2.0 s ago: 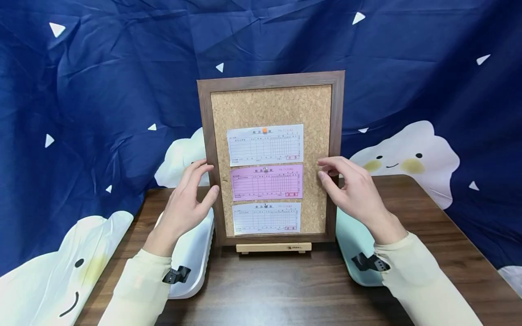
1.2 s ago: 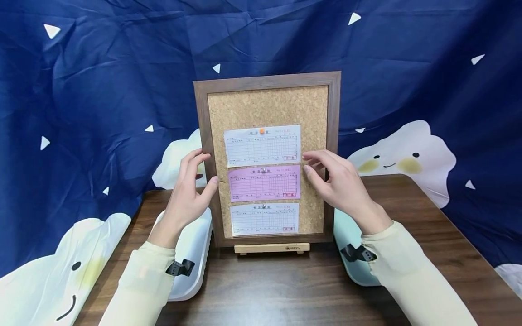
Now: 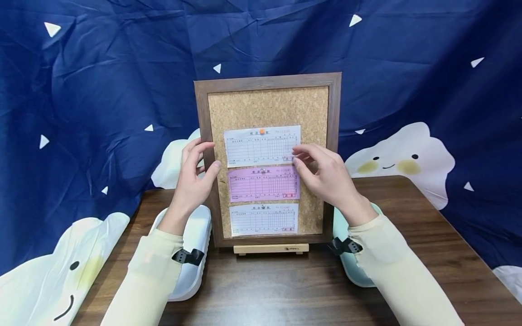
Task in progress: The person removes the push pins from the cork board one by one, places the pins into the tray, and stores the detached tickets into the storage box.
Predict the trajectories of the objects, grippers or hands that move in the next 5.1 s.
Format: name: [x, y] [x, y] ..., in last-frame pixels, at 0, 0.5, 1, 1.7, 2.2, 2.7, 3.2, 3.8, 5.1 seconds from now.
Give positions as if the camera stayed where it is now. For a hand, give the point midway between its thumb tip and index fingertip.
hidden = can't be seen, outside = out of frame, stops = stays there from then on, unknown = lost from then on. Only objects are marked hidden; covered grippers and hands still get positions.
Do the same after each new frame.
left hand: [223, 153] [226, 151] [234, 151] [237, 154] [241, 153] stops
right hand: [300, 155] [297, 151] [294, 147] [288, 144] [283, 140] [277, 136] [273, 135] stops

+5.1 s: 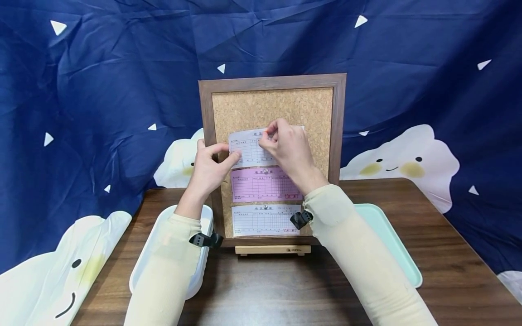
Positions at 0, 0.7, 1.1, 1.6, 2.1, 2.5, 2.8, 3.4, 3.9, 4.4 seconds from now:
white paper ticket: [266, 147] [265, 147] [265, 147] [265, 147] [266, 147] [265, 147] [265, 147] [260, 148] [255, 148] [252, 148]
orange push pin: [265, 133] [266, 133] [267, 134] [270, 134] [270, 136] [272, 136] [273, 137] [276, 139] [277, 140] [280, 140]
left hand: [245, 153] [245, 153] [245, 153] [244, 153] [243, 153] [242, 152] [241, 151] [236, 151] [232, 152] [228, 153]
right hand: [274, 134] [275, 135] [276, 137] [277, 137] [278, 138] [280, 140] [281, 142] [283, 142] [285, 143] [288, 143]

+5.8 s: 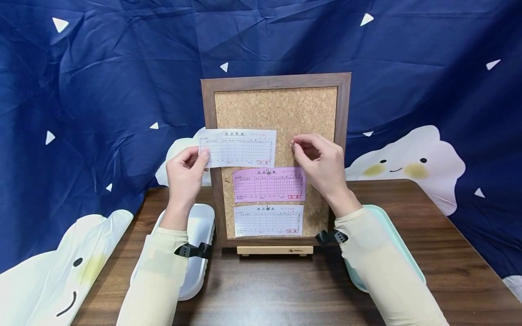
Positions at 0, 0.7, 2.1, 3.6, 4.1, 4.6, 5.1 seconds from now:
white paper ticket: [237, 148] [230, 151] [205, 153] [192, 164] [186, 167] [183, 172] [179, 176]
orange push pin: [293, 142] [304, 144] [328, 159] [350, 179] [355, 183] [361, 186] [365, 191]
left hand: [214, 150] [205, 152] [182, 157] [170, 169] [165, 172] [162, 177] [158, 181]
right hand: [301, 143] [311, 144] [335, 159] [358, 178] [363, 183] [369, 186] [372, 191]

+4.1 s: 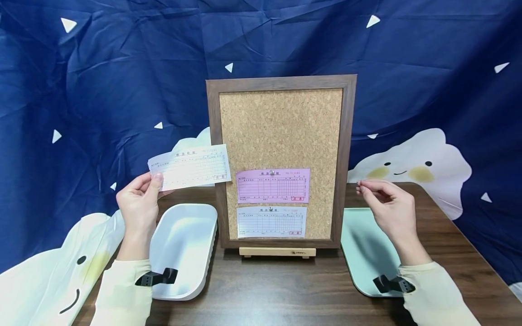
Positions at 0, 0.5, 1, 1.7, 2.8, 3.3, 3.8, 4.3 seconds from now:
white paper ticket: [190, 168] [187, 172] [183, 176] [173, 185] [176, 201] [175, 209] [178, 214] [179, 221]
orange push pin: [359, 186] [365, 189] [369, 194] [373, 200] [376, 209] [377, 213] [374, 217] [374, 221]
left hand: [168, 172] [166, 176] [162, 181] [152, 190] [154, 202] [153, 209] [155, 213] [159, 219]
right hand: [367, 186] [373, 188] [377, 194] [381, 199] [384, 209] [384, 212] [382, 215] [381, 219]

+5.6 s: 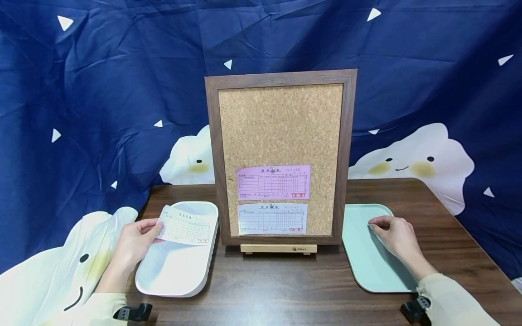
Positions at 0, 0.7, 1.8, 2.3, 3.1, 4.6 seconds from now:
white paper ticket: [185, 226] [182, 229] [194, 239] stops
left hand: [168, 223] [165, 223] [163, 215] [167, 213] [178, 209] [190, 210]
right hand: [376, 225] [375, 225] [382, 217] [384, 210] [377, 204] [372, 204]

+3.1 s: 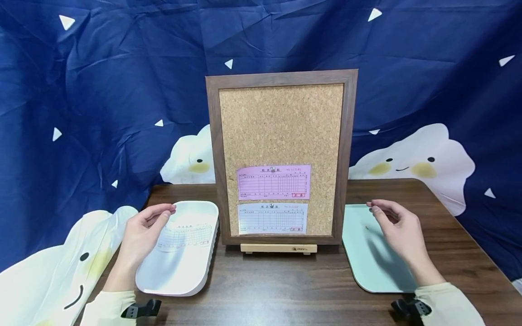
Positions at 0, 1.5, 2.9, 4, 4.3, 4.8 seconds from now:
left hand: [178, 208] [191, 210] [201, 205] [210, 202] [213, 199] [216, 197]
right hand: [378, 204] [372, 204] [363, 200] [354, 197] [350, 196] [345, 193]

